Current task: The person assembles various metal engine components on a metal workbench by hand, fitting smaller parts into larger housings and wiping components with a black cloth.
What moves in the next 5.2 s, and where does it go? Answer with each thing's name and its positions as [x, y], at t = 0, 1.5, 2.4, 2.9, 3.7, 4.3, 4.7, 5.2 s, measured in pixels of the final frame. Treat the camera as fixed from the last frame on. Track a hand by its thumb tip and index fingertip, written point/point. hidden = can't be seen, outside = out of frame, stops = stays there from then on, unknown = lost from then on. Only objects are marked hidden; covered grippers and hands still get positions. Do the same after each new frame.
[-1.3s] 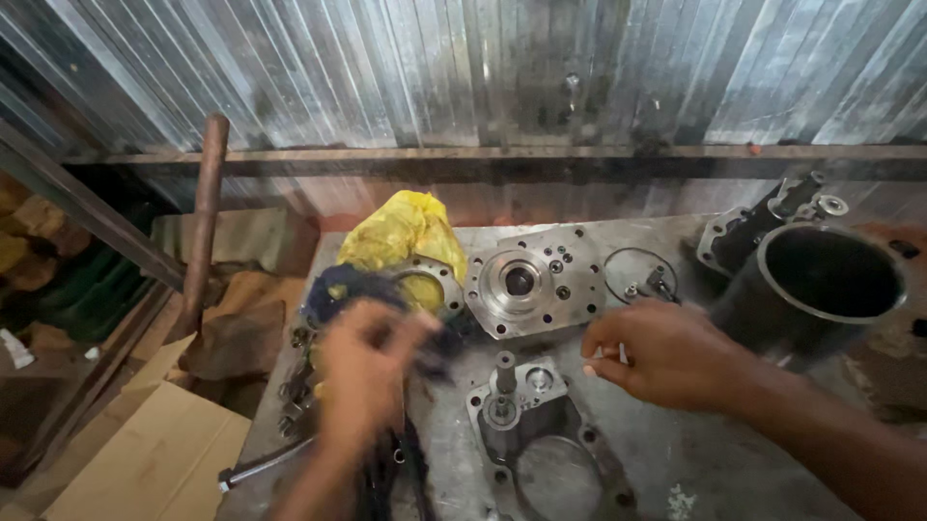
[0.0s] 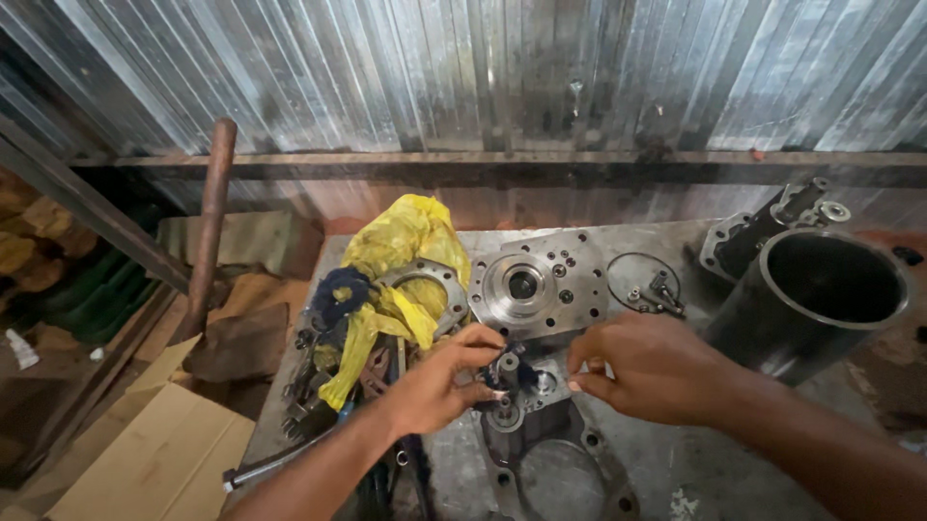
black cloth: [510, 376] [511, 349] [548, 388] [564, 405] [526, 453] outside [526, 503] [538, 511]
left hand: [493, 403]/[504, 375] [505, 375]/[501, 359] [547, 347]/[517, 305] [542, 345]/[519, 310] [526, 328]/[535, 326] [532, 333]/[540, 339] stops
right hand: [573, 383]/[567, 367] [578, 388]/[581, 376] [559, 382]/[554, 371] [572, 411]/[571, 391] [521, 519]/[526, 505] outside/[565, 503] outside/[538, 502] outside/[545, 520]

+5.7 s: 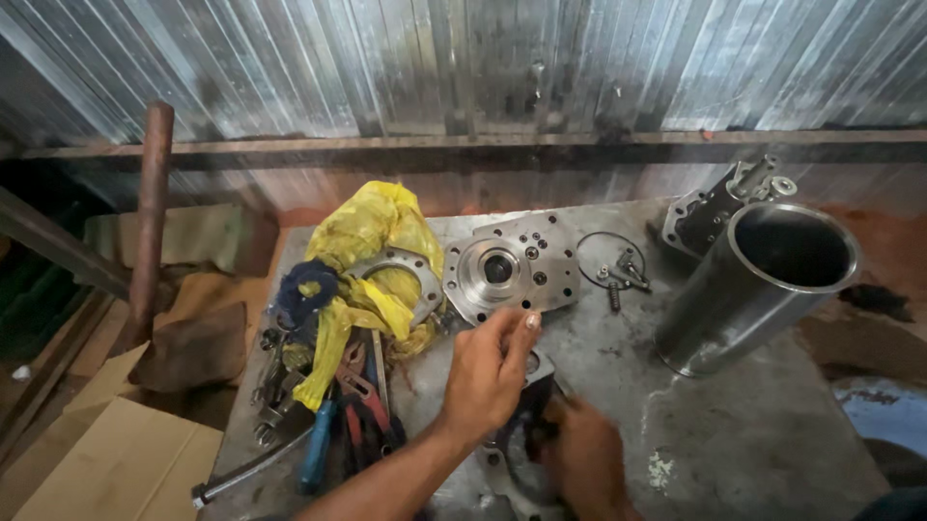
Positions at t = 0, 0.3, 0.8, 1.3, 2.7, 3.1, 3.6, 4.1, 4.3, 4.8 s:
black cloth: [533, 417] [577, 468] [555, 379] hidden [462, 366] [452, 393] [522, 437] [460, 433] [422, 382] [513, 429]
metal housing with upright shaft and ring flange: [527, 408] [538, 404] [538, 413] [536, 417] [524, 421] [522, 423] [520, 415] [517, 425] [522, 426] [524, 418]
left hand: [533, 317]/[533, 326] [533, 313]/[530, 317] [529, 316]/[529, 319] [532, 319]/[532, 323] [460, 400]/[475, 377] [468, 422]/[461, 411] [530, 463]/[520, 435] [457, 435]/[440, 409] [448, 422]/[437, 405] [501, 431]/[490, 414]
right hand: [544, 439]/[543, 409] [581, 462]/[592, 439] [568, 379]/[557, 369] [562, 373]/[542, 356] [508, 351]/[495, 346] [503, 335]/[504, 343] [510, 338]/[510, 344] [509, 335]/[507, 344] [512, 335]/[511, 343] [513, 332]/[514, 340]

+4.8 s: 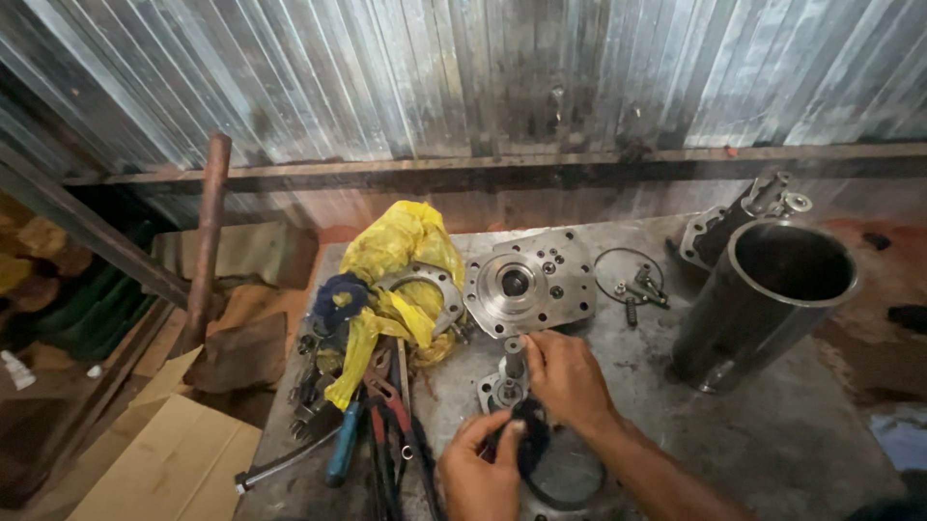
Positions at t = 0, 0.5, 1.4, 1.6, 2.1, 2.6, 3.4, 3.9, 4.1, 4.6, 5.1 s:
black cloth: [527, 431] [538, 422] [506, 395] [492, 392] [498, 371] [484, 386] [538, 325] [580, 277] [566, 337] [617, 364] [605, 376]
metal housing with upright shaft and ring flange: [536, 420] [539, 423] [538, 425] [539, 425] [535, 418] [538, 420] [532, 416] [552, 413] [556, 400] [546, 428] [543, 432]
left hand: [516, 432]/[505, 416] [525, 437]/[527, 427] [529, 412]/[492, 361] [506, 400]/[488, 368] [501, 377]/[504, 344] [476, 398]/[491, 366] [512, 475]/[514, 463] [532, 323]/[519, 292] [539, 360]/[498, 338] [564, 362]/[570, 363] [586, 346]/[557, 323]
right hand: [526, 338]/[528, 346] [527, 342]/[532, 358] [527, 340]/[530, 351] [529, 344]/[531, 346] [528, 341]/[528, 346] [527, 338]/[527, 343] [525, 335]/[527, 343] [567, 285]/[568, 259] [564, 331]/[561, 314] [620, 353]/[604, 349] [574, 388]/[569, 381]

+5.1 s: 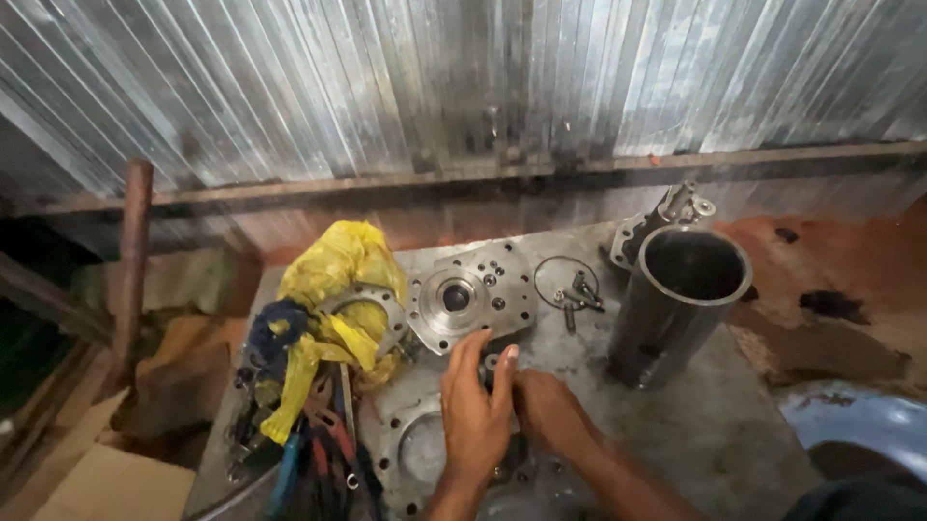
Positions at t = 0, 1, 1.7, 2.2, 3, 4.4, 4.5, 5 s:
black cloth: [538, 379] [520, 403] [510, 462] [490, 466] [538, 454] [501, 384] [508, 375] [464, 353]
metal housing with upright shaft and ring flange: [471, 441] [447, 430] [460, 431] [468, 430] [463, 434] [459, 424] [463, 423] [447, 423]
left hand: [510, 353]/[485, 333] [501, 353]/[483, 340] [461, 353]/[471, 340] [433, 344]/[483, 348] [404, 340]/[471, 340] [419, 349]/[471, 340] [419, 348]/[474, 340] [427, 350]/[470, 337]
right hand: [511, 393]/[507, 386] [529, 398]/[520, 379] [511, 486]/[522, 464] [463, 511]/[457, 478] [551, 452]/[549, 435] [487, 384]/[506, 367] [502, 382]/[508, 363] [469, 347]/[487, 343]

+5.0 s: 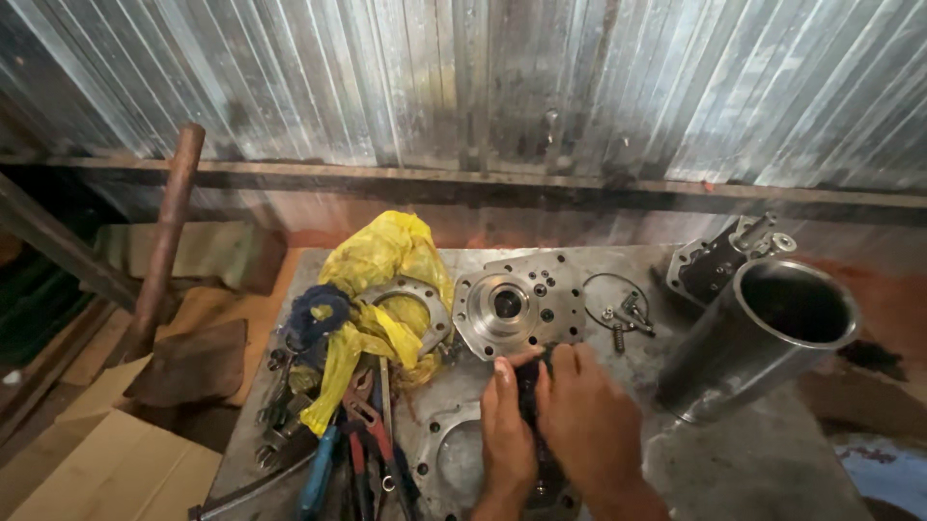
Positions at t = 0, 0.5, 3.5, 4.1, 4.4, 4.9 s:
black cloth: [533, 376] [530, 400] hidden [557, 429] [539, 450] [554, 460]
metal housing with upright shaft and ring flange: [514, 452] [533, 450] [546, 416] [542, 416] [528, 423] [551, 422]
left hand: [494, 368]/[537, 359] [491, 366]/[537, 358] [545, 393]/[543, 378] [513, 406]/[511, 402] [491, 380]/[513, 379] [532, 459]/[510, 439]
right hand: [540, 370]/[559, 368] [542, 387]/[536, 367] [646, 465]/[627, 450] [598, 449]/[594, 434] [580, 478]/[566, 457] [582, 478]/[581, 449]

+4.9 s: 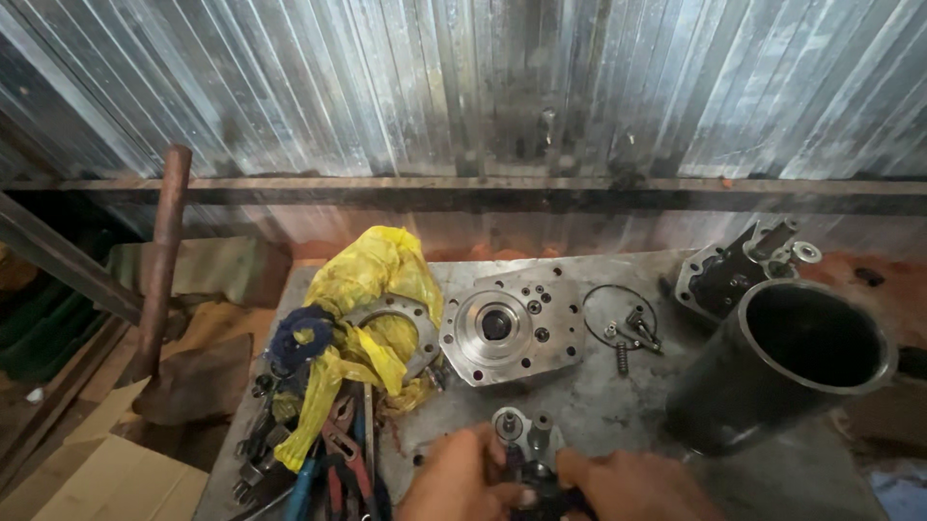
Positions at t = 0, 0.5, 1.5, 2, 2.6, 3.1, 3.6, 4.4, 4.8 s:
black cloth: [542, 495] [534, 474] [536, 475] [534, 465] [535, 473] [532, 471] [529, 474] hidden hidden
left hand: [518, 493]/[495, 471] [510, 414]/[515, 401] [502, 428]/[512, 416] [505, 417]/[507, 412] [514, 416]/[510, 410] [490, 429]/[495, 423] [508, 416]/[504, 410] [477, 512]/[475, 496] [524, 394]/[504, 406]
right hand: [571, 516]/[573, 481] [551, 512]/[557, 474] [546, 513]/[549, 473] [552, 511]/[557, 473] [553, 506]/[553, 468] [550, 513]/[545, 470] outside/[554, 488] outside/[560, 486] outside/[602, 478]

